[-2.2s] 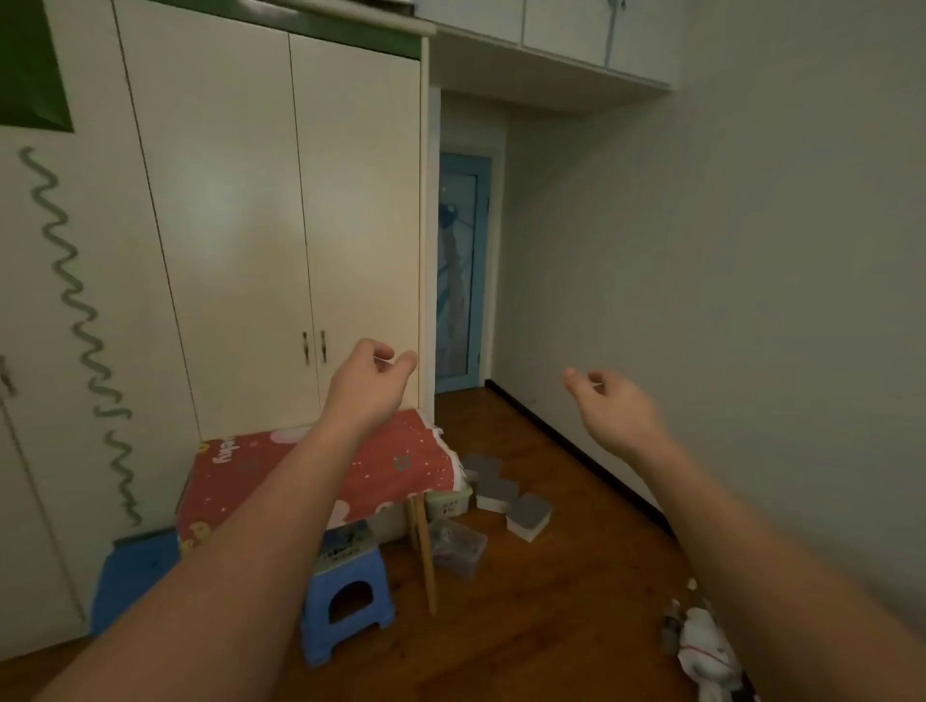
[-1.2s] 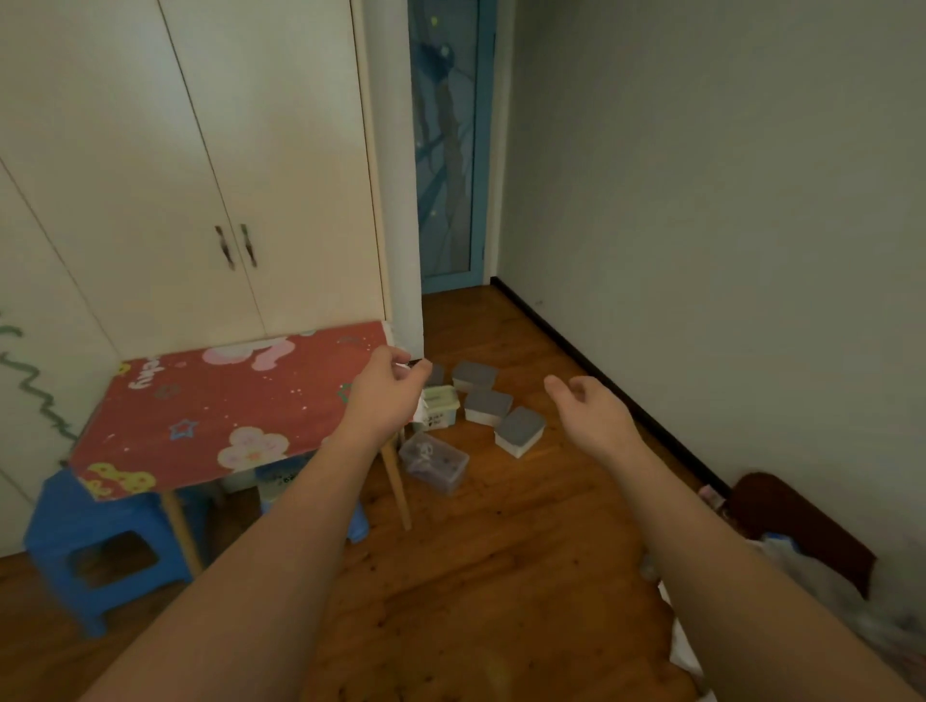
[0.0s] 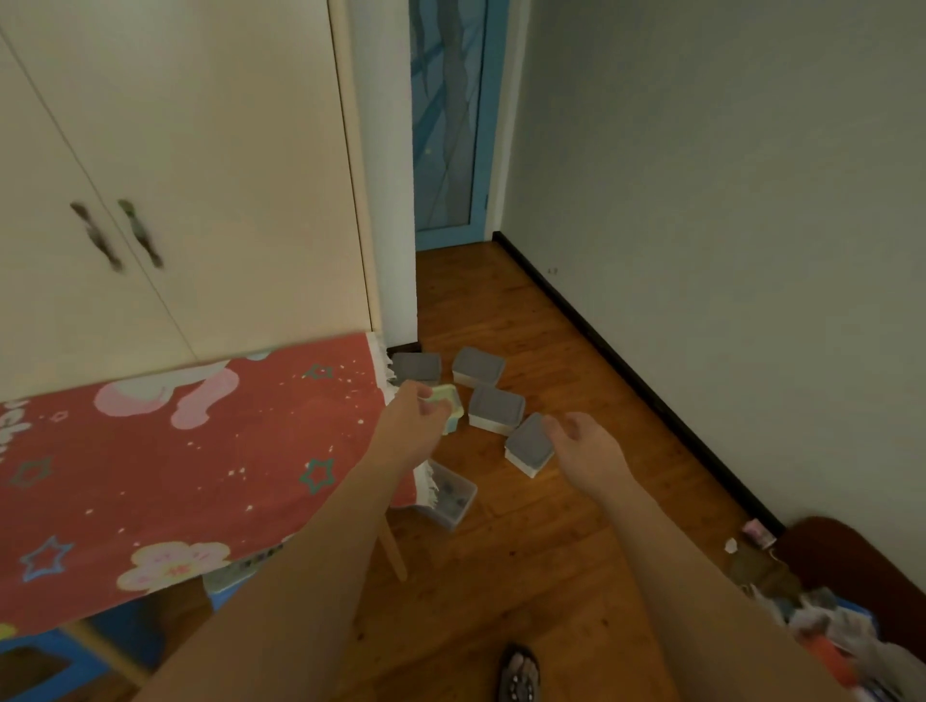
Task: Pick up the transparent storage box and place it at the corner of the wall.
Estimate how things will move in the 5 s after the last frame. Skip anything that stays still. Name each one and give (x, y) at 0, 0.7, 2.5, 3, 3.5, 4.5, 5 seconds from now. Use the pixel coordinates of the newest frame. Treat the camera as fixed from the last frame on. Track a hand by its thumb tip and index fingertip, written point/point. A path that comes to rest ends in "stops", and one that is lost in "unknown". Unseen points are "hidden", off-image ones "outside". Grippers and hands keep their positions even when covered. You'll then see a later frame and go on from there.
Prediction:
transparent storage box: (447, 495) (447, 495) (435, 495) (433, 506) (447, 480) (472, 374) (478, 327)
left hand: (443, 397)/(431, 388) (474, 343)/(461, 344) (412, 456)/(402, 459) (411, 463)/(401, 465) (420, 439)/(411, 451) (437, 344)/(420, 352) (433, 303)/(418, 318)
right hand: (545, 411)/(565, 409) (534, 351)/(539, 361) unknown

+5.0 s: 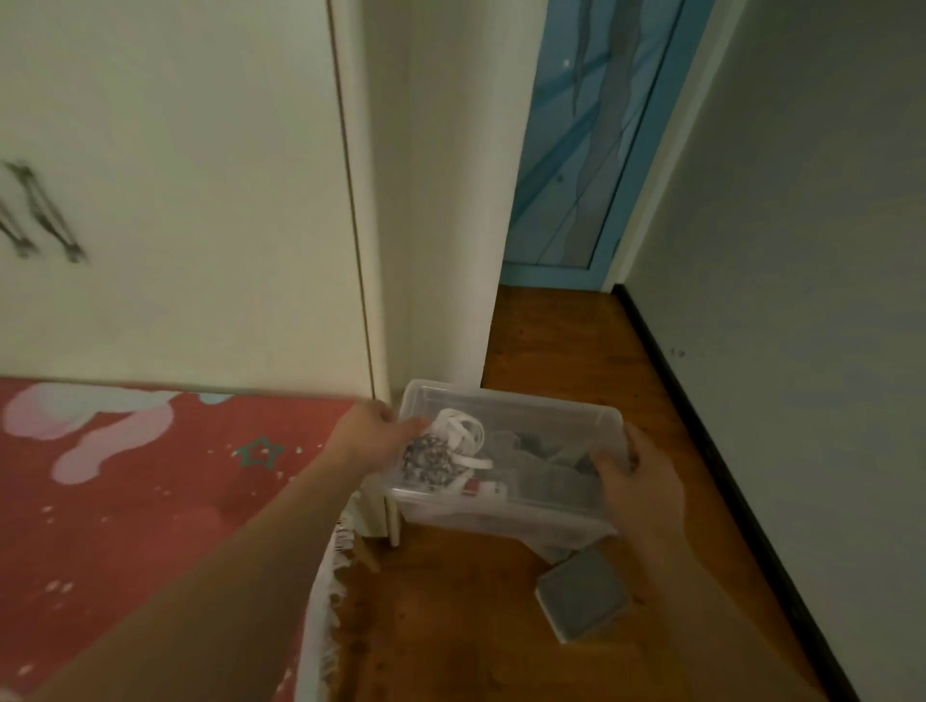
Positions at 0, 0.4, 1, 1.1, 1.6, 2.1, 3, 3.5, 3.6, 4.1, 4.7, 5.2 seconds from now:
transparent storage box: (503, 466) (455, 475) (368, 590) (304, 643) hidden hidden hidden hidden hidden hidden hidden outside
left hand: (426, 414)/(399, 428) (310, 391)/(278, 404) outside outside unknown
right hand: (595, 445)/(603, 421) (609, 428)/(614, 410) (715, 368)/(692, 317) (715, 358)/(677, 308) unknown

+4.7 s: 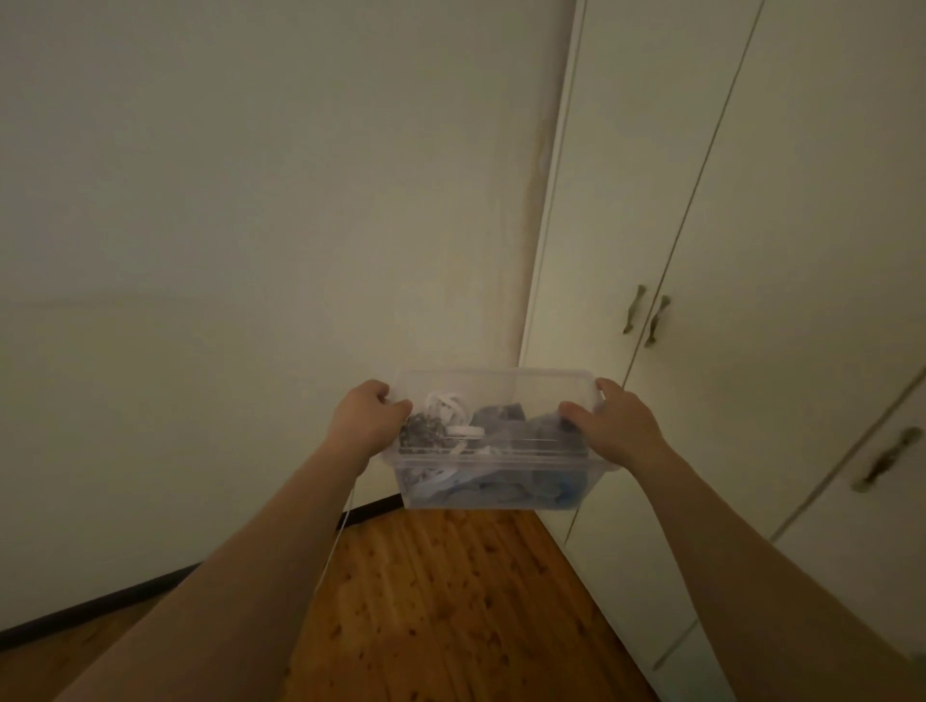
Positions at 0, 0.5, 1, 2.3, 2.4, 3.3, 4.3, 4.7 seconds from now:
transparent storage box: (495, 440) (509, 386) (479, 368) (476, 446) (474, 455) (469, 491) stops
left hand: (409, 399)/(386, 386) (441, 369)/(423, 362) (433, 361)/(419, 356) (449, 446)/(444, 439) (447, 455)/(442, 447) (447, 497)/(440, 487) stops
right hand: (563, 402)/(590, 388) (555, 359)/(578, 345) (514, 351)/(535, 341) (502, 435)/(509, 424) (498, 444)/(506, 433) (491, 486)/(490, 475) (491, 484)/(493, 471) (492, 483)/(498, 468)

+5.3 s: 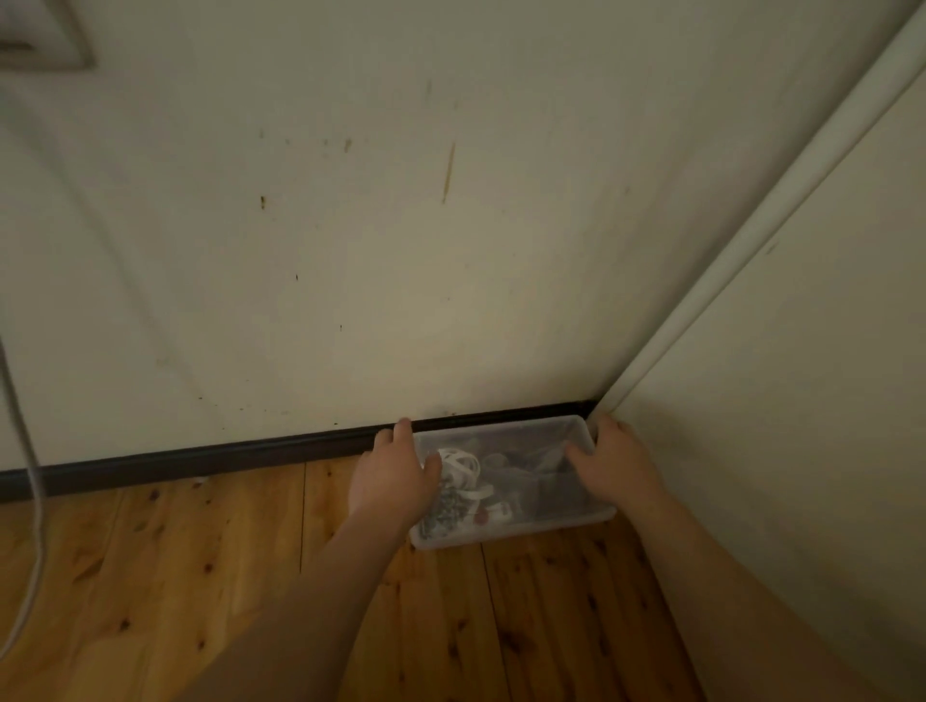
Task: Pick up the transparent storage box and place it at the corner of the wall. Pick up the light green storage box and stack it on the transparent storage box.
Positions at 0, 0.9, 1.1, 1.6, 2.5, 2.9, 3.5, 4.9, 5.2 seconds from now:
left hand: (436, 444)/(406, 414) (477, 59)/(403, 21) unknown
right hand: (565, 441)/(596, 428) (732, 127)/(775, 134) outside unknown

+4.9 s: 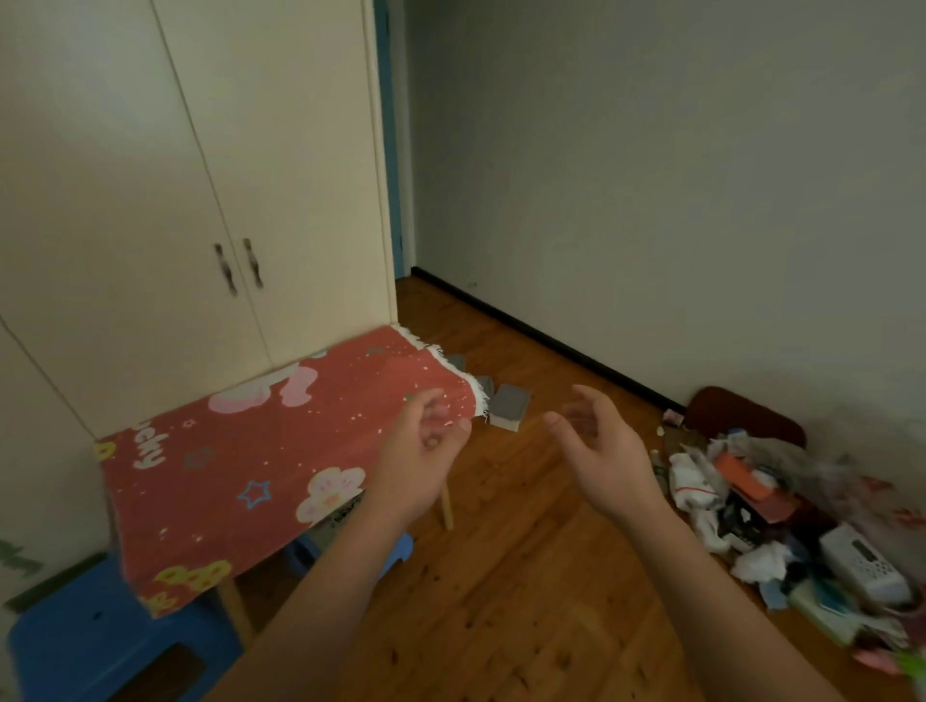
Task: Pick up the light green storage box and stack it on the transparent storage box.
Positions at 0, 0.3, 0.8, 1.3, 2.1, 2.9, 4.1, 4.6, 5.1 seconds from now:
left hand: (467, 412)/(444, 381) (526, 369)/(506, 345) (537, 288)/(523, 274) (536, 262)/(522, 254) (494, 253)/(478, 252) (449, 268)/(437, 272) (414, 349)/(405, 351) (410, 381)/(396, 383) (405, 400)/(392, 401)
right hand: (550, 408)/(575, 376) (588, 365)/(608, 343) (583, 283)/(599, 272) (576, 256)/(585, 250) (518, 244)/(519, 240) (465, 265)/(466, 265) (438, 342)/(440, 339) (434, 370)/(436, 365) (435, 385)/(437, 380)

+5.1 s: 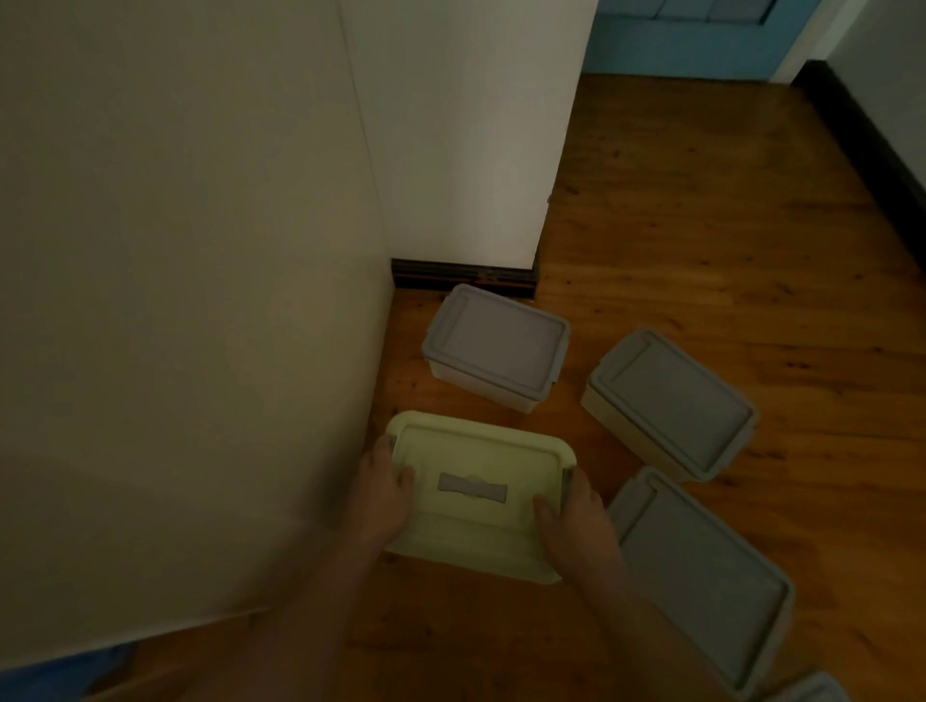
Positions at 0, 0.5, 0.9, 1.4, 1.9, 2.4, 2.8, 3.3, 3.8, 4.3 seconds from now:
light green storage box: (475, 494) (489, 494) (547, 497) hidden hidden hidden hidden hidden hidden hidden
left hand: (410, 464)/(385, 433) (397, 465)/(382, 423) (404, 444)/(373, 387) unknown
right hand: (538, 493)/(571, 466) (562, 496)/(602, 454) (685, 492)/(744, 428) unknown

